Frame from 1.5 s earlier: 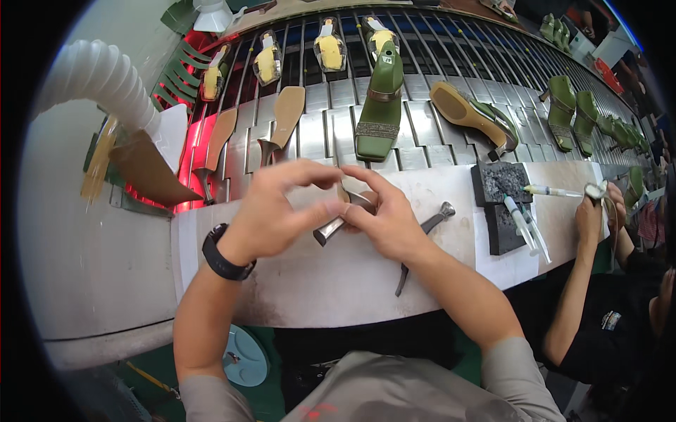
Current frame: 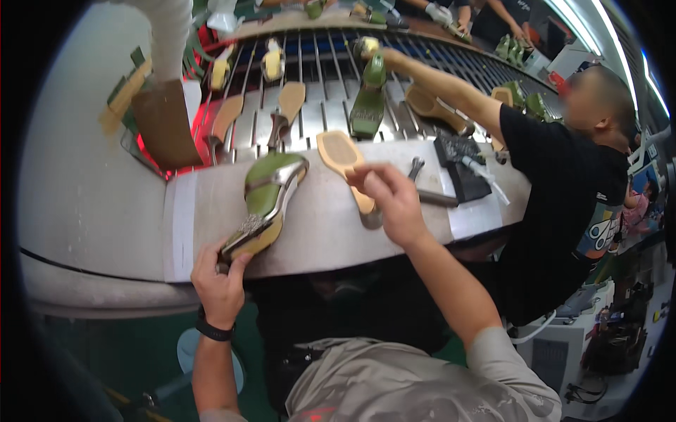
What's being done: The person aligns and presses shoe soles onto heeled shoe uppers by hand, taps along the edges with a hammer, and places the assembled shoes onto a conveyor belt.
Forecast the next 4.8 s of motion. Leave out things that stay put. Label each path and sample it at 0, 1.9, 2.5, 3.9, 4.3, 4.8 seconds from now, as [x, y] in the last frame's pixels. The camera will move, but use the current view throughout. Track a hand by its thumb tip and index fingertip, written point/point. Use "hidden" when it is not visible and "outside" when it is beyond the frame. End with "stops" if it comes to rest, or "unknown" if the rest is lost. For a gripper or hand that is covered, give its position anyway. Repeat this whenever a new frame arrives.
tan sole with metallic heel: [349, 171] [346, 175] [375, 217] [310, 253] [314, 253] [352, 219]
strapped shoe upper on green last: [266, 203] [315, 237] [282, 200] [303, 233] [306, 236] [325, 212]
left hand: [244, 253]/[230, 236] [269, 325]/[256, 319] [268, 179]/[276, 149] [324, 275]/[331, 178] [342, 288]/[339, 189] [279, 135]/[343, 124]
right hand: [366, 172]/[358, 172] [354, 177]/[359, 190] [423, 244]/[411, 235] [362, 270]/[342, 284] [365, 268]/[342, 282] [381, 196]/[352, 213]

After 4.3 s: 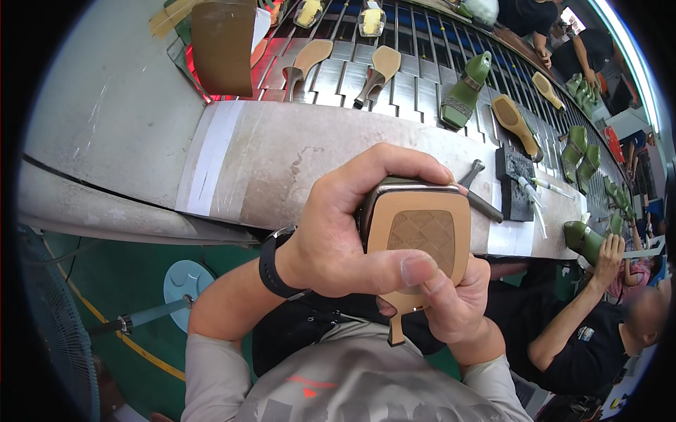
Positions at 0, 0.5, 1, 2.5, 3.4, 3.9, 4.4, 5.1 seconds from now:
tan sole with metallic heel: [417, 243] [444, 207] [464, 192] [307, 256] [338, 244] [412, 206] [378, 249] [353, 240]
strapped shoe upper on green last: [372, 209] [391, 187] [410, 188] [339, 221] [359, 211] [377, 221] [349, 218] [330, 217]
left hand: [421, 287]/[434, 170] [390, 85]/[451, 102] [439, 112]/[464, 101] [277, 184]/[268, 175] [315, 176]/[308, 167] [314, 162]/[346, 165] [352, 139]/[374, 165] [304, 136]/[362, 169]
right hand: [424, 263]/[393, 271] [468, 193]/[423, 199] [487, 174]/[448, 172] [346, 287]/[358, 279] [375, 254]/[400, 232] [487, 214]/[474, 201] [379, 228]/[384, 193] [364, 231]/[364, 204]

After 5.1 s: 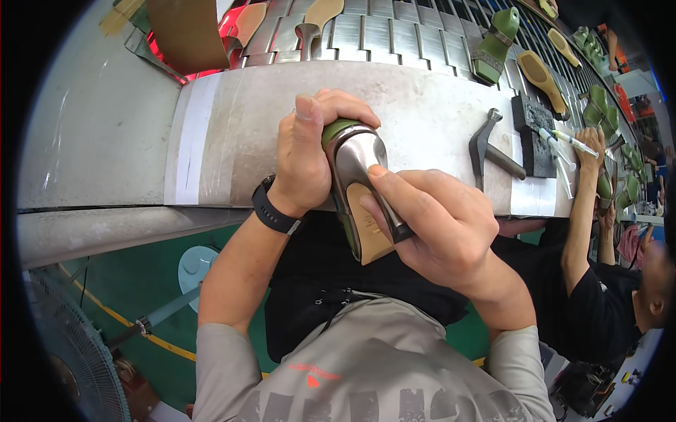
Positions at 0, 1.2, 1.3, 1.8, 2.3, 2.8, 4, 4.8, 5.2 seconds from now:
tan sole with metallic heel: [370, 211] [385, 156] [384, 153] [392, 158] [393, 160] [400, 154] [399, 181] stops
strapped shoe upper on green last: [340, 185] [355, 162] [354, 160] [360, 162] [360, 164] [366, 151] [376, 151] [385, 140] [390, 138]
left hand: [295, 92]/[372, 125] [363, 41]/[391, 72] [362, 40]/[390, 72] [367, 39]/[387, 70] [370, 38]/[388, 72] [355, 35]/[371, 67] [371, 180]/[366, 163] [383, 167]/[372, 143] [385, 147]/[391, 104]
right hand: [382, 198]/[380, 167] [357, 109]/[396, 139] [355, 109]/[392, 137] [375, 136]/[412, 140] [374, 139]/[406, 143] [360, 91]/[394, 108] [395, 180]/[407, 158] [406, 164]/[415, 143] [424, 154]/[429, 148]

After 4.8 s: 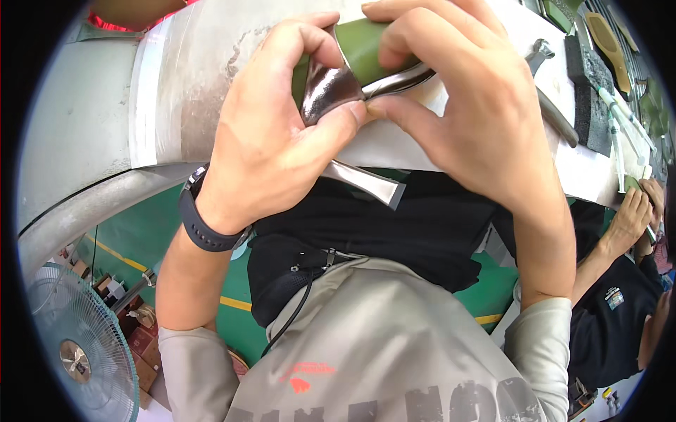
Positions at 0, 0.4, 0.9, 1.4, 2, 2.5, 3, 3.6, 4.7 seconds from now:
tan sole with metallic heel: [380, 111] [378, 116] [380, 121] [380, 117] [387, 112] [411, 107] [441, 94] [445, 88] [407, 106]
strapped shoe upper on green last: [354, 58] [367, 56] [383, 63] [375, 65] [382, 56] [417, 58] [424, 68] [429, 63] [401, 59]
cobbler's hammer: [541, 84] [541, 84] [541, 84] [541, 84] [541, 84] [523, 94] [568, 94] [572, 45] [430, 201]
left hand: [352, 100]/[332, 64] [354, 70]/[371, 8] [385, 81]/[425, 24] [379, 107]/[407, 19] [403, 93]/[393, 26] [435, 91]/outside [427, 103]/outside [428, 106]/outside [416, 61]/[401, 33]
right hand: [395, 96]/[404, 63] [428, 82]/[434, 73] [418, 95]/[435, 75] [423, 99]/[446, 81] [434, 78]/[409, 0] [535, 101]/[534, 73] [528, 88]/[512, 56] [517, 32]/[511, 15] [385, 172]/[409, 126]

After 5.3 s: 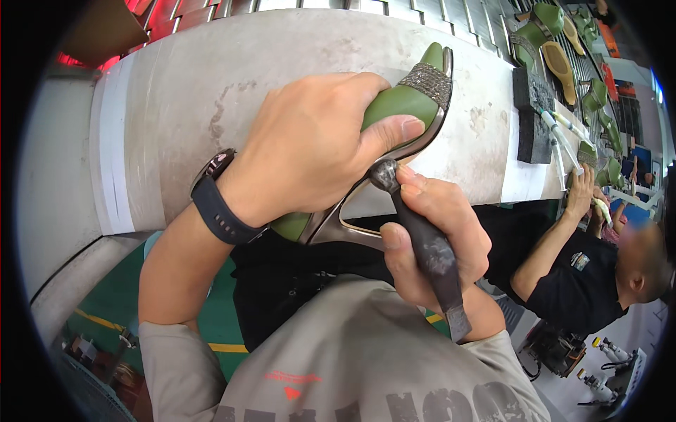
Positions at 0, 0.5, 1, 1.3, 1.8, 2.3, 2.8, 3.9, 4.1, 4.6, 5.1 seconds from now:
tan sole with metallic heel: [399, 164] [392, 167] [391, 161] [373, 170] [418, 102] [518, 175] [416, 190] [349, 132] [343, 132] [340, 131] [339, 145]
strapped shoe upper on green last: [386, 118] [385, 119] [394, 132] [394, 116] [406, 84] [517, 178] [375, 232] [306, 154] [299, 153] [301, 152] [298, 160]
cobbler's hammer: [428, 248] [402, 263] [400, 261] [526, 182] [489, 89] [590, 308] [523, 305] [464, 281] [443, 309] [465, 247] [461, 117]
left hand: [404, 122]/[384, 96] [406, 117]/[383, 96] [407, 99]/[387, 88] [428, 141]/[389, 81] [421, 116]/[398, 17] [513, 193]/[582, 97] [432, 273]/[464, 239] [347, 203]/[353, 189] [361, 209]/[352, 185] [351, 210]/[357, 196] [368, 222]/[373, 213]
right hand: [382, 217]/[411, 187] [364, 232]/[379, 207] [378, 208]/[399, 185] [508, 153]/[513, 127] [474, 62]/[463, 60] [570, 388]/[604, 281] [503, 339]/[503, 287] [417, 279]/[416, 239] [400, 308]/[404, 278] [428, 264]/[431, 214] [430, 101]/[406, 107]

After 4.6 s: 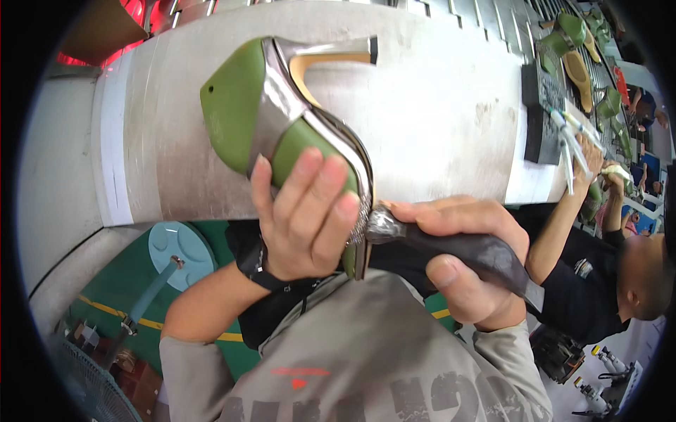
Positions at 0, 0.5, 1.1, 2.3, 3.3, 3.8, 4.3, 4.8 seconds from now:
tan sole with metallic heel: [340, 124] [340, 139] [338, 126] [365, 141] [399, 110] [521, 17] stops
strapped shoe upper on green last: [296, 146] [296, 156] [298, 150] [327, 157] [376, 155] outside [536, 5] [536, 5]
cobbler's hammer: [465, 251] [444, 80] [396, 31] [565, 203] [504, 145] stops
tan sole with metallic heel: outside outside outside outside outside outside outside [449, 4]
left hand: [348, 206]/[353, 194] [366, 220]/[368, 212] [356, 223]/[365, 204] [331, 195]/[375, 121] [153, 128]/[373, 50] [334, 272]/[331, 259] [294, 272]/[287, 274] outside
right hand: [423, 269]/[429, 216] [430, 95]/[407, 101] [388, 35]/[373, 39] [578, 188]/[528, 151] [364, 252]/[467, 206] outside outside [475, 46]/[481, 49]

